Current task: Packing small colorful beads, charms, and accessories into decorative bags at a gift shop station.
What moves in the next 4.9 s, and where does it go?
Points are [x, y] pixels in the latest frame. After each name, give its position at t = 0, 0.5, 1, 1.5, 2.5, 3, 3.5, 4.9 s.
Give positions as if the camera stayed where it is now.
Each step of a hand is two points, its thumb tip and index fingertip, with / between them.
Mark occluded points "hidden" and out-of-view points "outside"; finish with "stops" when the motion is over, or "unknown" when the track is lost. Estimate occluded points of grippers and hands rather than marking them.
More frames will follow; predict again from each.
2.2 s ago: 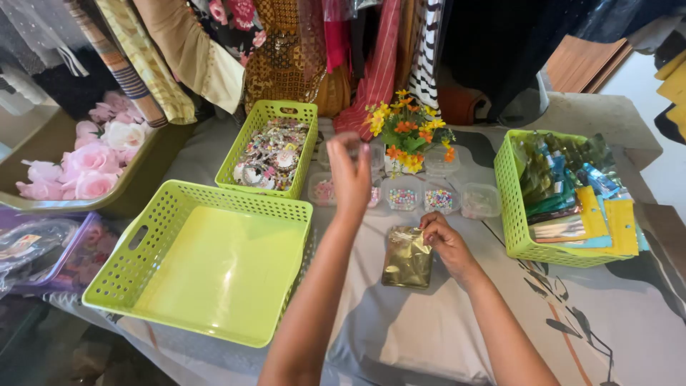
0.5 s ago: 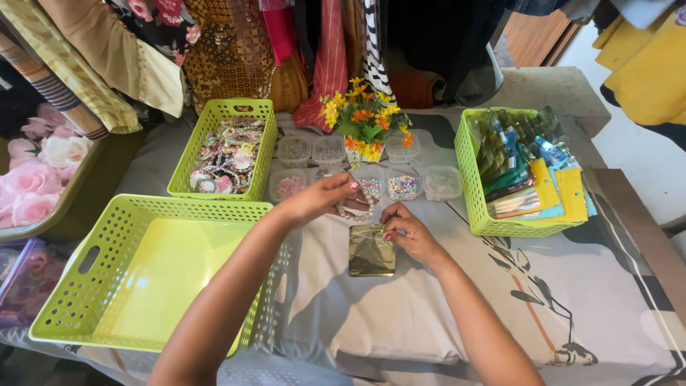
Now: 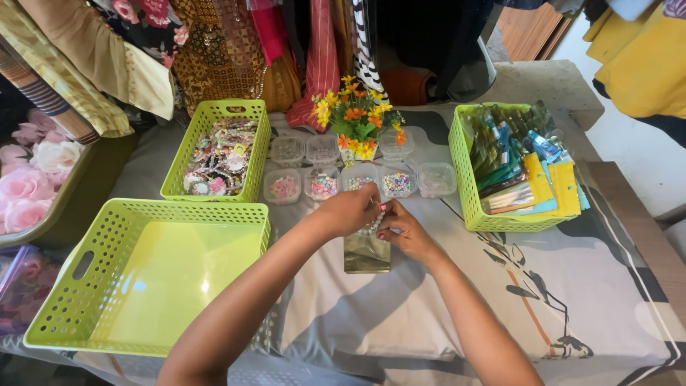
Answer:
gold foil pouch: [367, 250] [369, 246] [370, 243] [371, 250] [366, 237] [349, 245] [349, 229] [319, 217]
left hand: [380, 208]/[372, 201] [379, 218]/[377, 208] [366, 220]/[369, 218] [365, 227]/[367, 222] [365, 232]/[365, 222] [358, 230]/[357, 220] [352, 223]/[349, 206] [318, 215]/[318, 200]
right hand: [376, 238]/[380, 234] [381, 235]/[383, 229] [382, 233]/[385, 231] [380, 232]/[384, 229] [377, 231]/[385, 218] [369, 237]/[371, 224] [362, 223]/[364, 214] [346, 219]/[345, 194]

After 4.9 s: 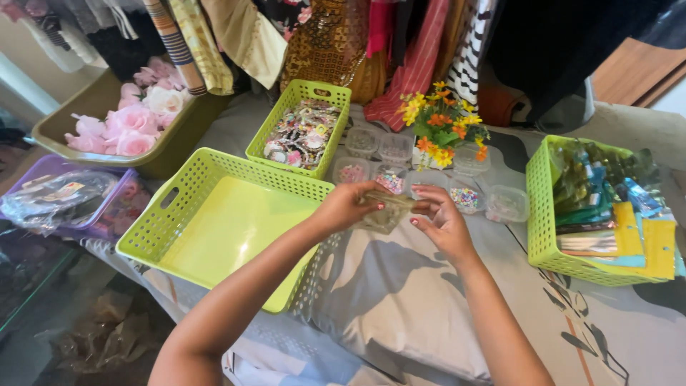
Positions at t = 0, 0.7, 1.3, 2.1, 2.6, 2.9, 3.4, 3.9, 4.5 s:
gold foil pouch: [386, 211] [210, 170] [216, 166] [210, 166] stops
yellow and pink window pouch: hidden hidden hidden hidden hidden hidden hidden [560, 196] [412, 258]
left hand: [383, 209]/[386, 195] [194, 160]/[201, 150] [207, 167]/[202, 144] [288, 327]/[304, 268] [421, 242]/[422, 221] [437, 238]/[442, 224] [435, 240]/[440, 228] [433, 241]/[437, 230] [396, 207]/[428, 230]
right hand: [412, 220]/[419, 196] [403, 242]/[398, 238] [402, 244]/[397, 240] [399, 248]/[394, 243] [428, 232]/[426, 226] [592, 219]/[612, 208] [612, 233]/[624, 231] [612, 194]/[619, 204] [428, 223]/[425, 215]

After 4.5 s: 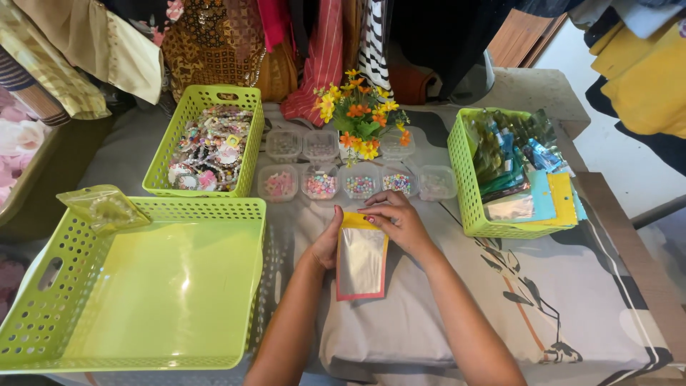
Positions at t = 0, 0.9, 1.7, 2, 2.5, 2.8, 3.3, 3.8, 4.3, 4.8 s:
pink bead bracelet with charm tag: hidden hidden hidden hidden hidden hidden hidden [333, 141] [362, 216] hidden
left hand: [335, 206]/[372, 221] [338, 206]/[376, 223] [343, 221]/[381, 230] [346, 221]/[378, 220] [295, 150]/[299, 148] [234, 129]/[217, 117] [210, 138]/[200, 138] [321, 119]/[322, 122] [355, 204]/[359, 194] [350, 216]/[349, 221]
right hand: [370, 220]/[365, 212] [368, 225]/[372, 220] [381, 225]/[383, 217] [387, 225]/[387, 230] [387, 219]/[388, 223] [381, 221]/[384, 226] [380, 224]/[384, 227] [381, 226]/[384, 227] [374, 234]/[377, 233] [388, 215]/[374, 200]

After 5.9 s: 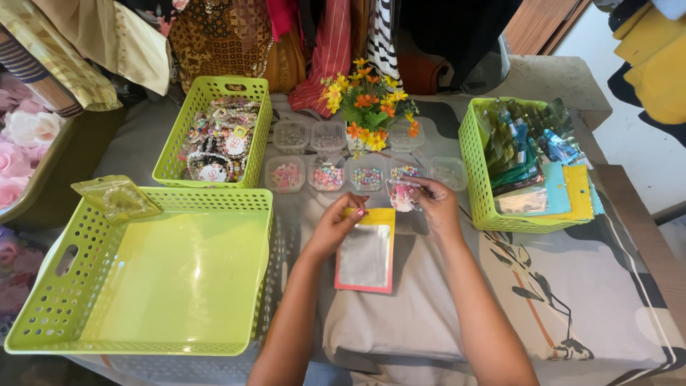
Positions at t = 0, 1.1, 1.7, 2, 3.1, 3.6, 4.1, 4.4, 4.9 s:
yellow and pink window pouch: [366, 251] [363, 265] [364, 269] [364, 265] [366, 266] [364, 267] [362, 259] stops
pink bead bracelet with charm tag: [403, 194] [385, 222] [370, 259] [367, 260] [369, 266] [363, 276] [360, 274] stops
left hand: [363, 212]/[359, 215] [372, 223]/[368, 222] [373, 224]/[367, 225] [372, 224]/[367, 226] [374, 226]/[371, 224] [374, 226]/[366, 222] [369, 218]/[359, 216] stops
right hand: [408, 191]/[407, 179] [383, 216]/[377, 206] [385, 224]/[380, 222] [390, 223]/[381, 210] [392, 213]/[386, 209] [382, 229]/[376, 224] [374, 215]/[373, 217] [373, 232]/[367, 226] [379, 239]/[380, 233]

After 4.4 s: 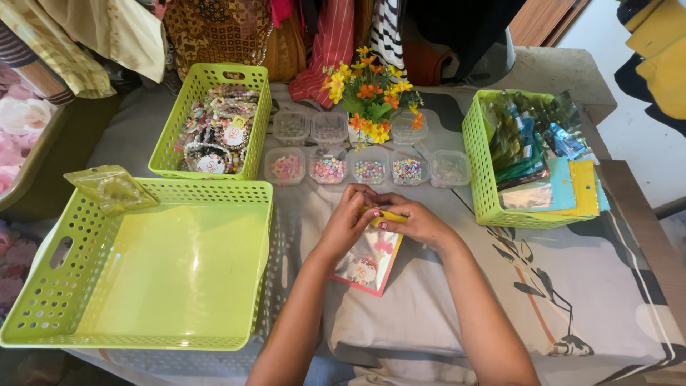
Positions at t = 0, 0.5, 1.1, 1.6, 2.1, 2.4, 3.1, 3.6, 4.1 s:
yellow and pink window pouch: [369, 253] [371, 251] [378, 225] [377, 237] [375, 232] [375, 236] [383, 233] [379, 233] [373, 187]
pink bead bracelet with charm tag: [366, 268] [362, 265] [373, 246] [375, 258] [372, 254] [367, 255] [385, 253] [383, 253] [374, 211]
left hand: [377, 211]/[371, 208] [377, 209]/[370, 205] [369, 201]/[379, 200] [375, 205]/[386, 210] [375, 205]/[383, 204] [376, 205]/[384, 205] [375, 203]/[373, 204] [373, 204]/[371, 201] [366, 155]/[350, 143]
right hand: [381, 224]/[375, 217] [387, 231]/[388, 225] [397, 208]/[404, 201] [390, 221]/[389, 209] [383, 221]/[386, 207] [390, 223]/[391, 213] [391, 206]/[396, 185] [388, 206]/[393, 189] [416, 178]/[404, 178]

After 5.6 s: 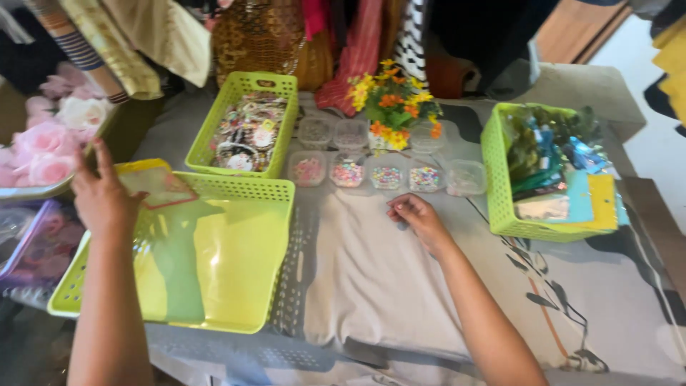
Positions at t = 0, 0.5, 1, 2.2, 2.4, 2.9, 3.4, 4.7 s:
gold foil pouch with silver top: hidden hidden hidden [593, 159] [577, 150] [393, 242] [395, 247] [387, 257]
left hand: [145, 197]/[94, 139] [365, 230]/[359, 188] [414, 237]/[414, 214] [415, 238]/[415, 215] [413, 234]/[414, 214] [362, 200]/[416, 217] [378, 206]/[412, 222] [343, 133]/[346, 138]
right hand: [398, 207]/[392, 206] [410, 201]/[410, 194] [552, 193]/[569, 185] [625, 177]/[628, 176] [634, 167]/[635, 172] [419, 215]/[419, 215] [408, 237]/[403, 221] [408, 228]/[408, 230]

